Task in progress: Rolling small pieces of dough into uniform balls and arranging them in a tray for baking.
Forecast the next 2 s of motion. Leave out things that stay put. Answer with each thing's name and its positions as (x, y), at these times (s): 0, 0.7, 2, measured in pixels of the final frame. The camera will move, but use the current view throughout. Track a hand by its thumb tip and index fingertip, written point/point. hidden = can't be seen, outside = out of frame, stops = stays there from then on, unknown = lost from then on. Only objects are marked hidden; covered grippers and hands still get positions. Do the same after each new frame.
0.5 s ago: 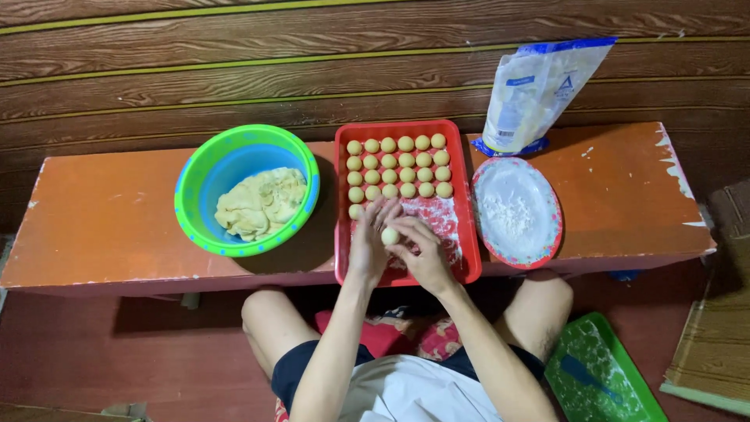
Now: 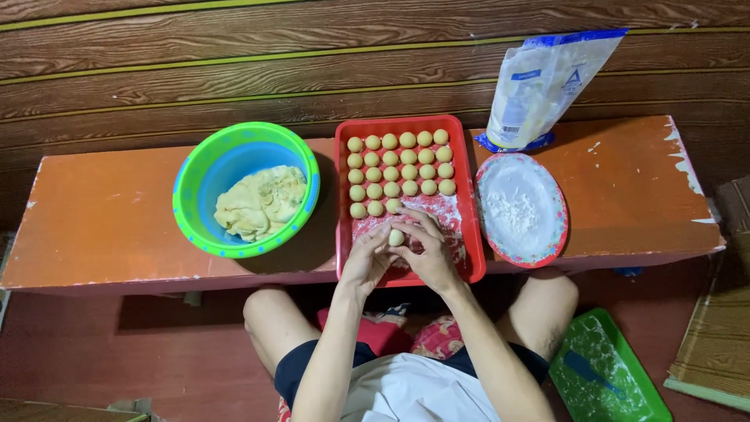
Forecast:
left hand: (387, 230)/(397, 223) (402, 231)/(402, 222) (395, 224)/(391, 216)

